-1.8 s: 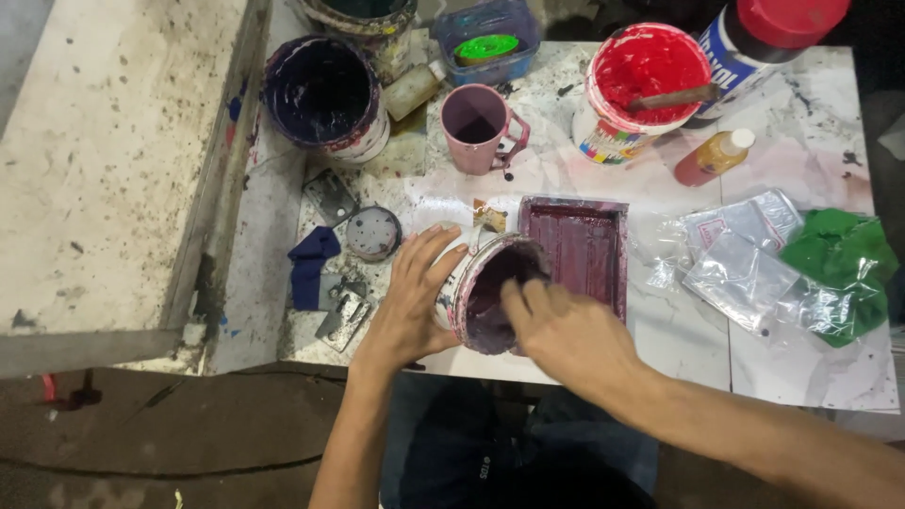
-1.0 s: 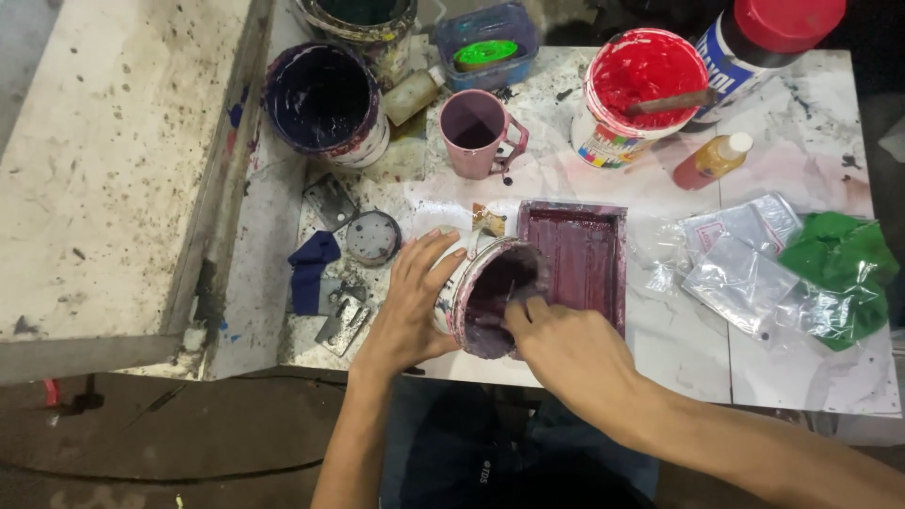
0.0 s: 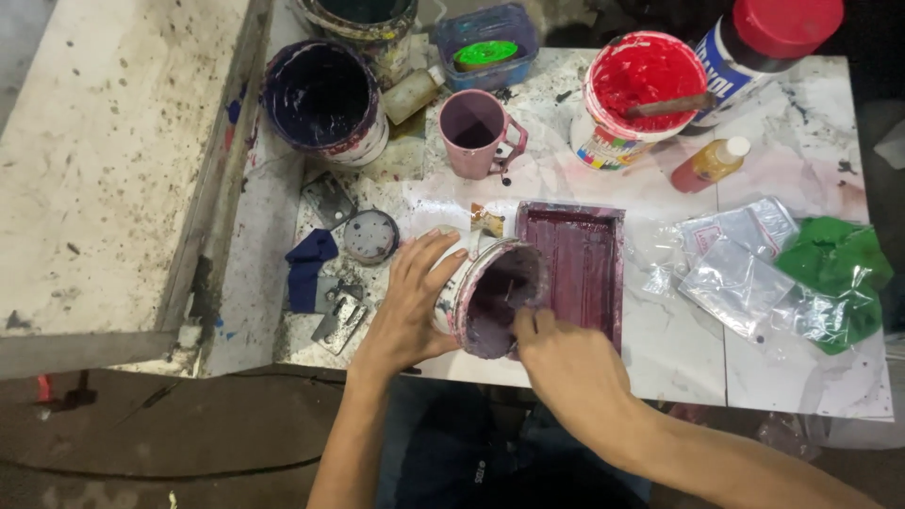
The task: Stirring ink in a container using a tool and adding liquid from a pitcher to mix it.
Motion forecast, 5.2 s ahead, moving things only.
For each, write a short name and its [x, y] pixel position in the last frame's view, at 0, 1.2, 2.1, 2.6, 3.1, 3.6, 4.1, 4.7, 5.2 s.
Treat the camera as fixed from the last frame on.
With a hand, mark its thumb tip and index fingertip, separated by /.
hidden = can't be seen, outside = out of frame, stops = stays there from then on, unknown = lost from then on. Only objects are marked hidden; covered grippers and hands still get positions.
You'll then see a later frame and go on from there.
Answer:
white tub of dark purple ink: [491, 296] [492, 295] [492, 295] [493, 297] [491, 292] [497, 286] [497, 287] [498, 281] [500, 279]
ink-coated stirring tool: [511, 305] [515, 302] [511, 306] [504, 318] [508, 303] [501, 311] [508, 292] [525, 293] [505, 303]
left hand: [487, 339]/[470, 253] [486, 345]/[461, 256] [480, 346]/[462, 257] [482, 346]/[464, 260] [483, 346]/[475, 241] [460, 333]/[503, 228] [457, 330]/[502, 228] [461, 326]/[499, 220] [467, 324]/[502, 222]
right hand: [539, 335]/[530, 323] [549, 324]/[537, 289] [548, 337]/[535, 318] [528, 343]/[525, 339] [523, 343]/[516, 322] [532, 328]/[514, 312] [541, 306]/[518, 281] [556, 325]/[540, 299] [549, 331]/[525, 312]

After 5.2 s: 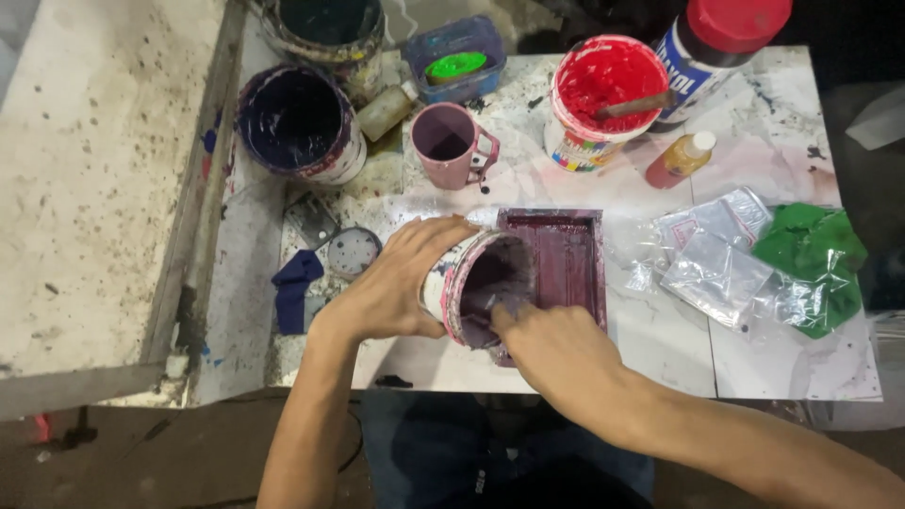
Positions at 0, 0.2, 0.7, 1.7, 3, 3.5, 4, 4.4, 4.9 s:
ink-coated stirring tool: [488, 310] [506, 268] [488, 313] [500, 299] [475, 324] [492, 289] [482, 320] [474, 333] [490, 295]
left hand: [450, 333]/[476, 230] [446, 340]/[470, 232] [459, 350]/[459, 240] [453, 356]/[453, 251] [462, 353]/[451, 246] [457, 351]/[459, 244] [460, 352]/[460, 244] [461, 352]/[458, 249] [457, 353]/[457, 251]
right hand: [532, 334]/[508, 317] [533, 296]/[516, 271] [514, 337]/[498, 322] [532, 330]/[512, 292] [487, 334]/[504, 337] [508, 310]/[495, 289] [502, 335]/[494, 330] [494, 347]/[514, 354] [507, 314]/[502, 294]

